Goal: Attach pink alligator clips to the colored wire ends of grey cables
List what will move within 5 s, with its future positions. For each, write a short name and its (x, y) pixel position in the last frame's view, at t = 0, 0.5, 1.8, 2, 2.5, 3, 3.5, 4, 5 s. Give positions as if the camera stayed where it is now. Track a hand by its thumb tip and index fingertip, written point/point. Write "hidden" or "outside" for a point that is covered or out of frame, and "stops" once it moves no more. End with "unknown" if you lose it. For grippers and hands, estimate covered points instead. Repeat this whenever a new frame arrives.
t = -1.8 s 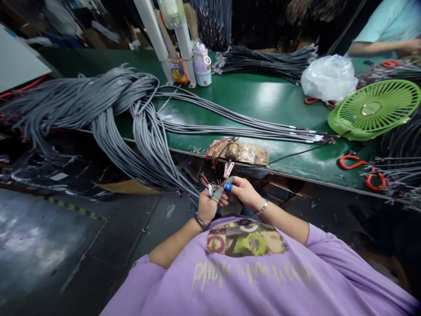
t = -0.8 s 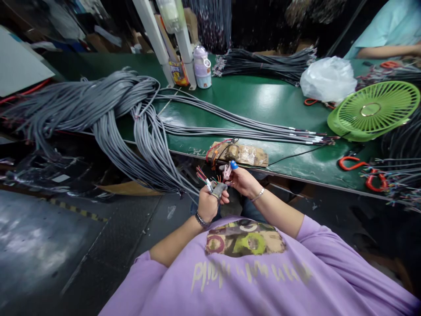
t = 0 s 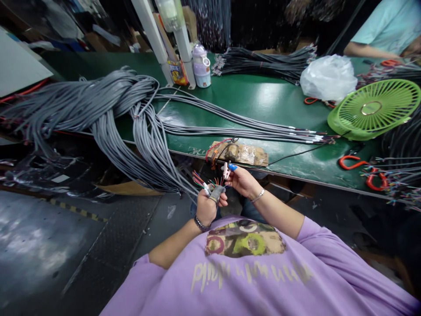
grey cables with colored wire ends: (207, 190) (210, 186) (211, 191) (213, 190) (207, 188) (212, 184) (211, 187) (217, 191) (210, 187)
left hand: (221, 186)/(222, 192) (224, 183)/(224, 190) (224, 190)/(223, 194) (226, 192)/(224, 196) (221, 186)/(221, 189) (225, 182)/(225, 188) (224, 185)/(225, 190) (230, 194)/(228, 197) (225, 186)/(225, 191)
right hand: (229, 163)/(225, 169) (232, 159)/(224, 169) (231, 181)/(231, 186) (225, 189)/(227, 189) (230, 174)/(226, 176) (233, 160)/(226, 173) (235, 162)/(225, 174) (224, 190)/(226, 189) (230, 167)/(228, 176)

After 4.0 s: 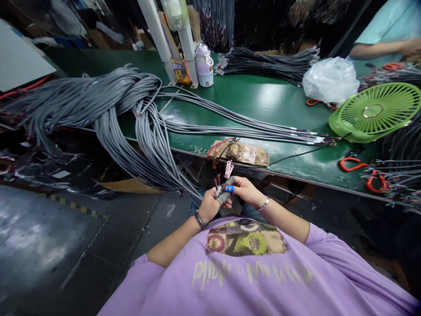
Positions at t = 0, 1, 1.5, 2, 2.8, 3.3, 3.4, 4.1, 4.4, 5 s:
grey cables with colored wire ends: (218, 190) (211, 185) (214, 184) (209, 186) (211, 186) (218, 199) (219, 201) (209, 194) (213, 194) (216, 197)
left hand: (231, 193)/(229, 196) (226, 185)/(226, 189) (228, 183)/(227, 188) (223, 184)/(224, 189) (225, 185)/(226, 189) (230, 200)/(229, 203) (231, 204)/(230, 208) (223, 193)/(224, 189) (225, 193)/(227, 193) (226, 196)/(227, 200)
right hand: (225, 189)/(227, 188) (231, 166)/(229, 175) (233, 159)/(224, 167) (231, 161)/(225, 170) (236, 161)/(229, 172) (225, 194)/(221, 191) (224, 200)/(222, 198) (222, 201)/(221, 186) (222, 199)/(221, 185) (229, 190)/(232, 191)

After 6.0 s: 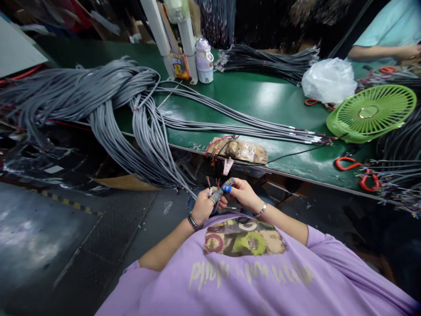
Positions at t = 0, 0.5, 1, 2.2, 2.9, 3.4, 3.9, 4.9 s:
grey cables with colored wire ends: (212, 192) (214, 192) (219, 200) (211, 192) (212, 183) (213, 183) (209, 184) (209, 186)
left hand: (224, 190)/(223, 199) (227, 193)/(222, 196) (233, 203)/(226, 207) (223, 190)/(221, 196) (227, 184)/(226, 190) (229, 185)/(226, 190) (226, 185)/(224, 191) (224, 186)/(223, 191)
right hand: (223, 188)/(226, 189) (221, 188)/(225, 189) (230, 177)/(234, 180) (225, 185)/(228, 188) (230, 157)/(224, 167) stops

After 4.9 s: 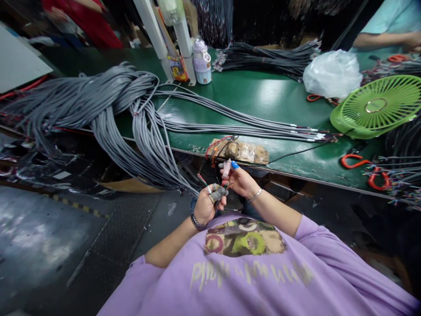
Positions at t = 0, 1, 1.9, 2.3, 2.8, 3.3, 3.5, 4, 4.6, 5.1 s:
right hand: (230, 160)/(223, 167) (236, 156)/(224, 166) (231, 159)/(224, 168) (230, 157)/(224, 165) (234, 157)/(224, 168) (235, 176)/(228, 180) (227, 188)/(226, 187) (224, 187)/(226, 187) (237, 166)/(231, 177) (233, 157)/(222, 168)

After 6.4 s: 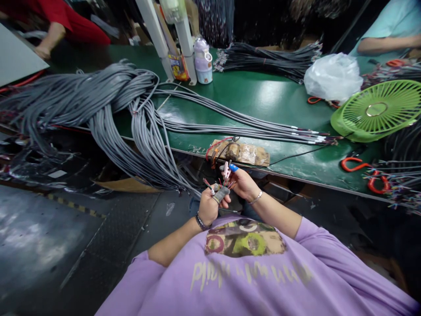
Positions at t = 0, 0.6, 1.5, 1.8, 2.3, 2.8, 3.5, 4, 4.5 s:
right hand: (230, 164)/(224, 170) (232, 158)/(223, 168) (232, 174)/(223, 181) (224, 188)/(226, 188) (224, 187)/(227, 189) (234, 164)/(226, 175) (233, 157)/(224, 166) (231, 166)/(225, 170) (232, 160)/(226, 169)

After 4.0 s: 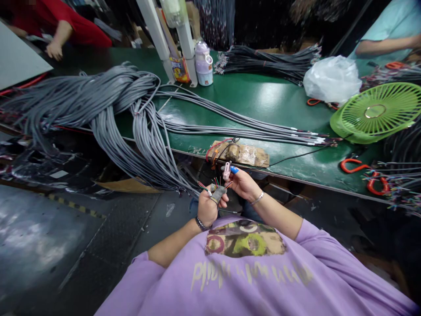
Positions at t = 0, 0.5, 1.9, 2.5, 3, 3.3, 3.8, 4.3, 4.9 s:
right hand: (230, 167)/(225, 171) (232, 161)/(226, 169) (225, 189)/(227, 189) (226, 186)/(225, 186) (229, 165)/(225, 173) (235, 163)/(227, 174) (232, 160)/(225, 169) (237, 158)/(224, 169) (230, 163)/(224, 169)

